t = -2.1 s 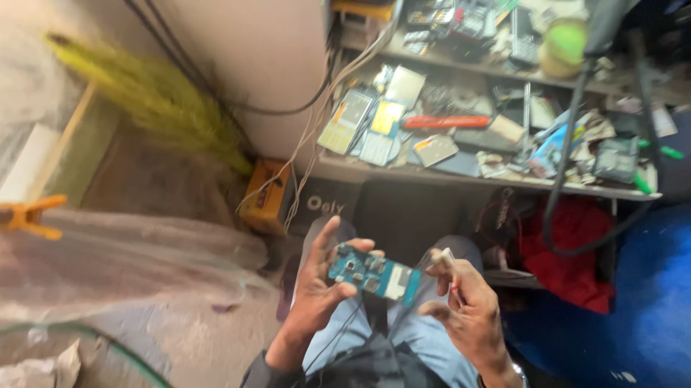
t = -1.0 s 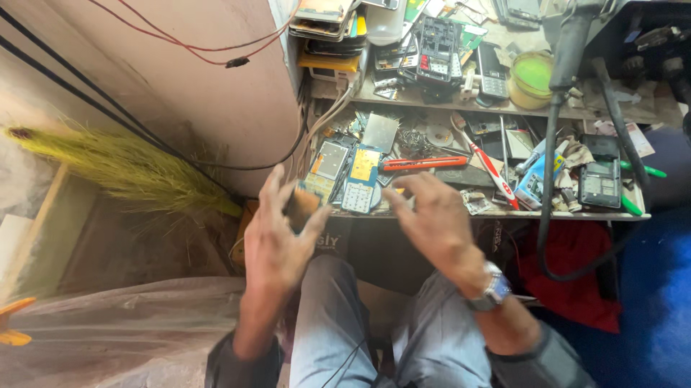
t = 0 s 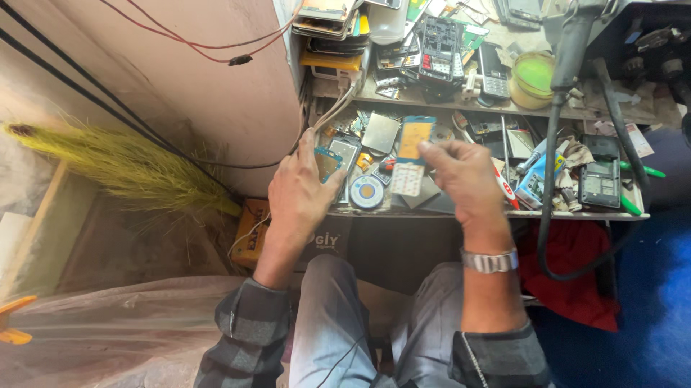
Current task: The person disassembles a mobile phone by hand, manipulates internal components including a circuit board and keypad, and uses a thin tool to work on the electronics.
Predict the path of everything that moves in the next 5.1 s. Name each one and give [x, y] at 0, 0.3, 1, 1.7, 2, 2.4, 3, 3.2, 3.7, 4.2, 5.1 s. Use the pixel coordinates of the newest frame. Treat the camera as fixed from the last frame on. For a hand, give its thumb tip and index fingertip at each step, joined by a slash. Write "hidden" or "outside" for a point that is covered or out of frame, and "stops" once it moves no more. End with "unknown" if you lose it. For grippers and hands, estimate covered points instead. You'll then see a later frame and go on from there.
teal phone circuit board with gold key contacts: [326, 165] [340, 154] [346, 154] [339, 147] [355, 154] [356, 159] [332, 175] stops
blue phone circuit board with copper panel: [412, 155] [469, 150] [473, 158] [473, 161] [486, 154] [470, 176] [410, 233] [408, 239] [406, 250] [406, 256] [402, 258]
white keypad dome sheet: [406, 179] [463, 172] [469, 176] [470, 179] [481, 178] [465, 201] [411, 257] [409, 264] [406, 275] [405, 281] [401, 281]
left hand: [343, 173]/[307, 129] [354, 163]/[315, 117] [359, 171]/[324, 119] [359, 157]/[316, 103] [369, 166]/[334, 116] [376, 171]/[346, 122] [412, 259]/[417, 238] [411, 267]/[416, 245] [409, 278]/[414, 260] [408, 284]/[412, 267] [406, 285]/[410, 269]
right hand: [422, 145]/[422, 156] [478, 140]/[481, 144] [481, 154]/[493, 142] [484, 156]/[495, 140] [503, 153]/[508, 136] [487, 177]/[488, 163] [435, 250]/[432, 233] [427, 265]/[427, 246] [422, 275]/[424, 264] [419, 281]/[421, 273] [415, 282]/[417, 275]

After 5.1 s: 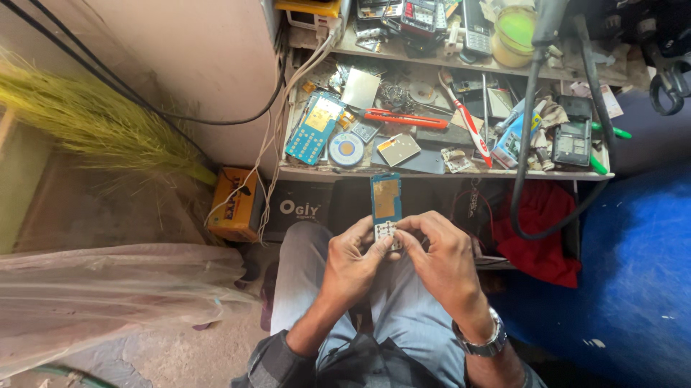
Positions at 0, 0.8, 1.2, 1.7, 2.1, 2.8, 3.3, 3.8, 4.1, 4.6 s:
left hand: [390, 237]/[395, 222] [389, 236]/[391, 218] [388, 238]/[367, 193] [384, 237]/[360, 191] [385, 237]/[357, 190] [383, 238]/[354, 191] [382, 239]/[352, 191] [380, 239]/[349, 191] [382, 242]/[366, 200] [385, 244]/[384, 223]
right hand: [400, 233]/[402, 226] [396, 231]/[404, 212] [395, 236]/[405, 218] [393, 233]/[398, 219] [392, 233]/[396, 216] [391, 234]/[396, 225] [389, 232]/[394, 224] [387, 235]/[397, 234] [390, 239]/[399, 238] [391, 239]/[402, 231]

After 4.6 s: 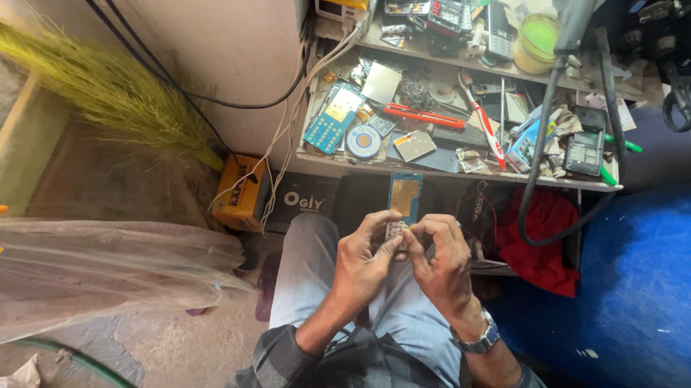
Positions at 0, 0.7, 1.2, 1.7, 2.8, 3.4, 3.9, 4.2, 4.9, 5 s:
white keypad dome sheet: [396, 234] [397, 237] [396, 235] [396, 235] [400, 246] stops
left hand: [399, 238]/[400, 217] [399, 240]/[398, 218] [400, 239]/[398, 214] [399, 242]/[401, 211] [398, 215]/[395, 201] [403, 212]/[394, 226] stops
right hand: [405, 233]/[418, 226] [406, 233]/[409, 220] [405, 234]/[408, 224] [408, 235]/[412, 232] [406, 238]/[414, 229] [405, 240]/[410, 237] [402, 247]/[407, 232] [406, 242]/[408, 235] [403, 249]/[410, 239] [404, 248]/[412, 233]

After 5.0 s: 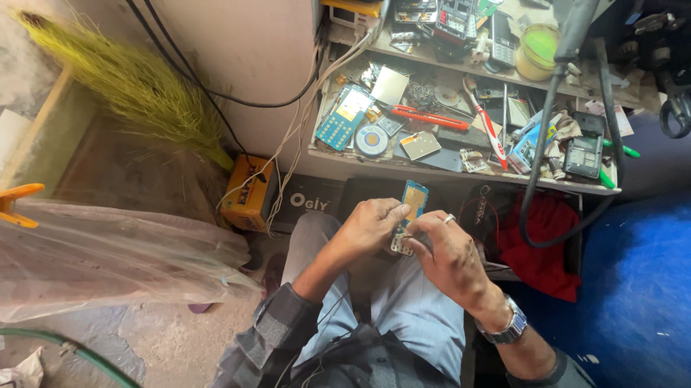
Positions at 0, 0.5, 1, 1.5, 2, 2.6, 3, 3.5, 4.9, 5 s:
blue phone circuit board with copper panel: [409, 216] [413, 219] [418, 219] [413, 212] [397, 204] [397, 201] [395, 202] [395, 208] [402, 215] [403, 214]
white keypad dome sheet: [402, 242] [401, 248] [403, 249] [407, 241] [402, 231] [409, 226] [404, 226] [399, 234] [406, 238] [408, 237]
left hand: [406, 210]/[399, 220] [408, 215]/[407, 230] [411, 217]/[413, 227] [408, 217]/[415, 214] [399, 222]/[389, 204] [402, 223]/[391, 191] [394, 223]/[389, 207] [392, 228]/[388, 194] [397, 235]/[382, 184] [399, 237]/[390, 189]
right hand: [406, 242]/[413, 226] [406, 247]/[410, 231] [409, 250]/[409, 246] [412, 242]/[415, 229] [394, 249]/[412, 230] [407, 239]/[411, 233] [413, 236]/[416, 234] [406, 240]/[410, 232] [416, 256]/[423, 234] [415, 257]/[418, 237]

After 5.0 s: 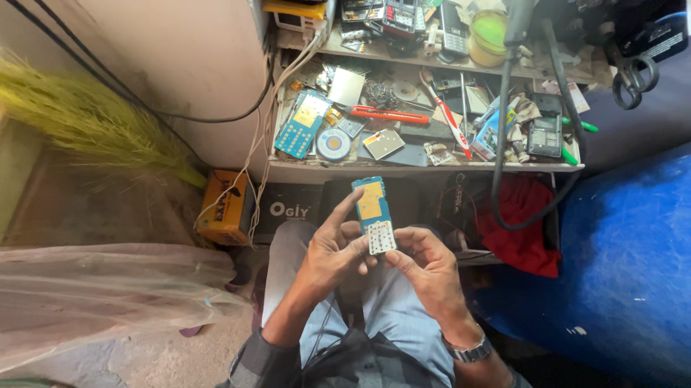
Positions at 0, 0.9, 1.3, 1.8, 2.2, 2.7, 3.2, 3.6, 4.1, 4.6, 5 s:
blue phone circuit board with copper panel: [375, 214] [380, 216] [389, 223] [389, 227] [390, 232] [393, 227] [387, 236] [385, 237] [386, 235] [400, 229] [434, 178]
white keypad dome sheet: [381, 237] [391, 241] [398, 253] [399, 255] [392, 249] [394, 254] [392, 267] [396, 271] [391, 286] [362, 252] [358, 234]
left hand: [371, 239]/[359, 190] [382, 266]/[391, 256] [383, 273]/[391, 255] [386, 270]/[387, 255] [372, 246]/[375, 240] [388, 275]/[387, 253] [381, 268]/[406, 247] [383, 275]/[392, 261] [382, 277]/[392, 267] [343, 253]/[342, 239] [347, 232]/[335, 199]
right hand: [390, 257]/[393, 236] [406, 254]/[395, 243] [412, 246]/[388, 231] [419, 251]/[386, 229] [421, 257]/[384, 233] [416, 252]/[394, 233] [411, 261]/[396, 242] [418, 258]/[390, 246] [416, 256]/[393, 245] [432, 241]/[402, 235] [461, 193]/[437, 185]

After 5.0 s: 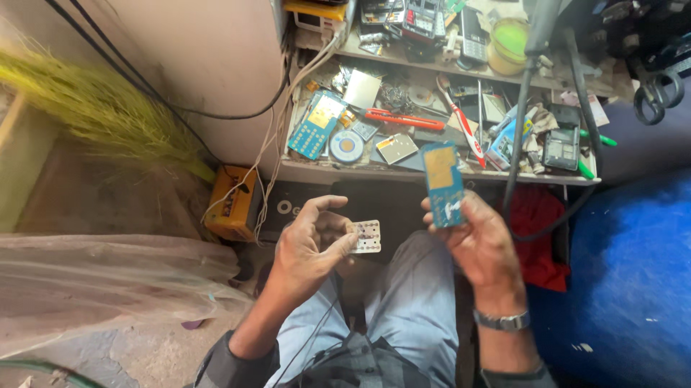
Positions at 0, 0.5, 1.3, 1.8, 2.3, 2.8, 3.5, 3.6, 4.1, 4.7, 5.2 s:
blue phone circuit board with copper panel: [444, 184] [447, 111] [437, 112] stops
white keypad dome sheet: [365, 237] [373, 204] [380, 233] [376, 245] [378, 252] stops
left hand: [355, 235]/[344, 201] [359, 200]/[346, 147] [370, 233]/[370, 219] [369, 237]/[377, 246] [371, 241]/[377, 252] [367, 245]/[371, 253] [365, 245]/[371, 253] [365, 249]/[371, 258] [361, 249]/[370, 259] [361, 249]/[370, 259] [365, 247]/[364, 241]
right hand: [470, 201]/[446, 192] [458, 115]/[461, 106] [395, 238]/[389, 244] [391, 249]/[383, 250] [394, 248]/[386, 254] stops

